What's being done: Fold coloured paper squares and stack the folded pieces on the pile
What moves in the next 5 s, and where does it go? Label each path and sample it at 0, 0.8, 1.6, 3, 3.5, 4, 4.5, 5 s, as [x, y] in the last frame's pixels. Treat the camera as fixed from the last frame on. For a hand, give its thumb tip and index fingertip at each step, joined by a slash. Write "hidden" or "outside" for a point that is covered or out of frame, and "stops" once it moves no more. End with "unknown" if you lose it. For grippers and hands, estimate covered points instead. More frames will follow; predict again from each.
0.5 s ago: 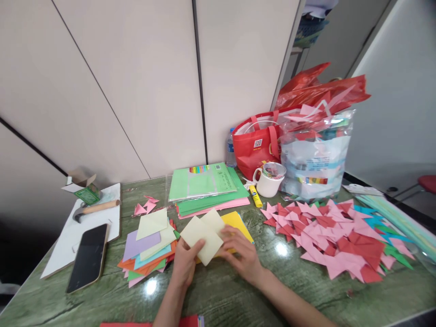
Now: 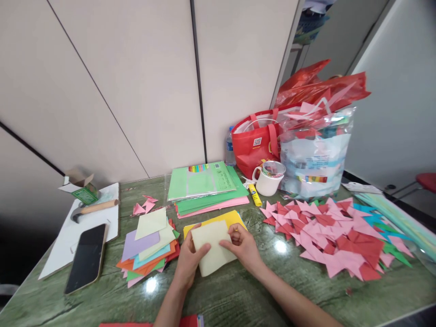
left hand: [209, 243]/[199, 223] [207, 242]/[200, 228] [204, 241]/[198, 225] [205, 241]/[197, 222] [212, 246]/[199, 223] [214, 248]/[203, 225] [214, 249]/[206, 228] [214, 249]/[206, 229]
right hand: [221, 243]/[230, 236] [222, 242]/[221, 235] [223, 243]/[219, 235] [224, 245]/[219, 238] [225, 245]/[221, 233] [225, 245]/[222, 232] stops

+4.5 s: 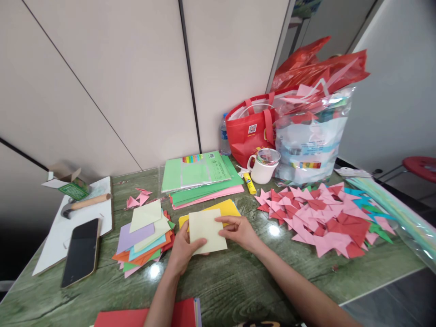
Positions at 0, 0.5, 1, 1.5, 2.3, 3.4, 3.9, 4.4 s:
left hand: [207, 238]/[200, 218] [207, 239]/[200, 220] [207, 237]/[199, 217] [208, 237]/[201, 219] [208, 238]/[204, 222] [204, 233]/[206, 228] [204, 233]/[206, 230] [199, 231]/[199, 236]
right hand: [219, 234]/[215, 222] [219, 233]/[215, 219] [219, 230]/[217, 216] [220, 226]/[220, 228] [220, 225]/[221, 229] [219, 229]/[220, 229] [220, 228]/[220, 229] [221, 226]/[224, 228]

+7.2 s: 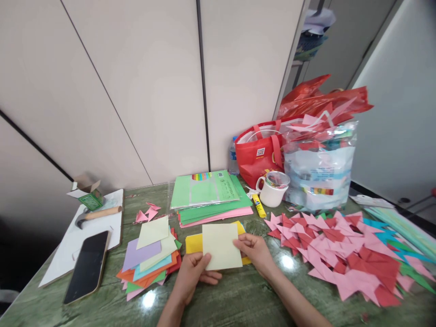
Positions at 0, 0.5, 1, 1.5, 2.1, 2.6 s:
pale yellow paper: [221, 246] [221, 245] [220, 245] [226, 279] [231, 302] [229, 294]
left hand: [213, 254]/[217, 263] [212, 252]/[213, 264] [209, 251]/[212, 259] [212, 259]/[204, 278] [218, 281]/[210, 291] [217, 269]/[205, 281]
right hand: [234, 242]/[234, 245] [235, 242]/[234, 245] [234, 242]/[233, 246] [234, 249]/[230, 235] [227, 273]/[224, 279] [234, 259]/[234, 262]

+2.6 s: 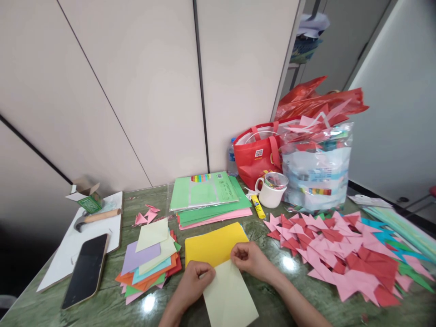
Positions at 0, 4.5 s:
pale yellow paper: [229, 296] [169, 244]
green paper pack in clear plastic: [202, 191] [210, 202]
right hand: [233, 261]/[233, 264] [220, 231]/[224, 221]

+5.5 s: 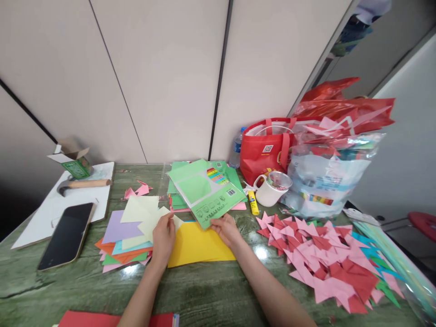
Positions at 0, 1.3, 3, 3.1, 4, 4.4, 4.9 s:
left hand: [174, 221]/[176, 214] [199, 252]/[198, 234] [176, 218]/[173, 210] [172, 216]/[177, 210] [183, 232]/[186, 218] [182, 233]/[191, 226] [180, 234]/[189, 224]

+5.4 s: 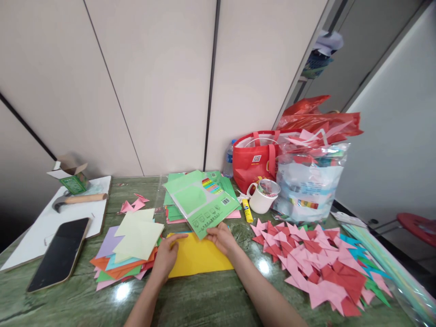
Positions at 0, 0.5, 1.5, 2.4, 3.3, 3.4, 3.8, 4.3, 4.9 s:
green paper pack in clear plastic: [201, 202] [199, 202] [200, 190] stops
bright yellow paper sheet: [198, 254] [199, 255] [198, 248] [198, 235] [203, 237] [200, 240] [195, 245] [196, 248] [196, 249]
left hand: [178, 245]/[188, 236] [177, 244]/[188, 238] [180, 236]/[178, 222] [184, 235]/[186, 218] [190, 238]/[183, 217] [190, 238]/[183, 218] [192, 239]/[182, 218] [191, 239]/[184, 220] [191, 241]/[187, 228]
right hand: [206, 231]/[208, 222] [207, 230]/[207, 219] [232, 210]/[233, 204] [209, 239]/[205, 232] [209, 242]/[207, 244] [207, 243]/[206, 245] [208, 242]/[208, 247] [208, 243]/[208, 238] [207, 243]/[207, 240]

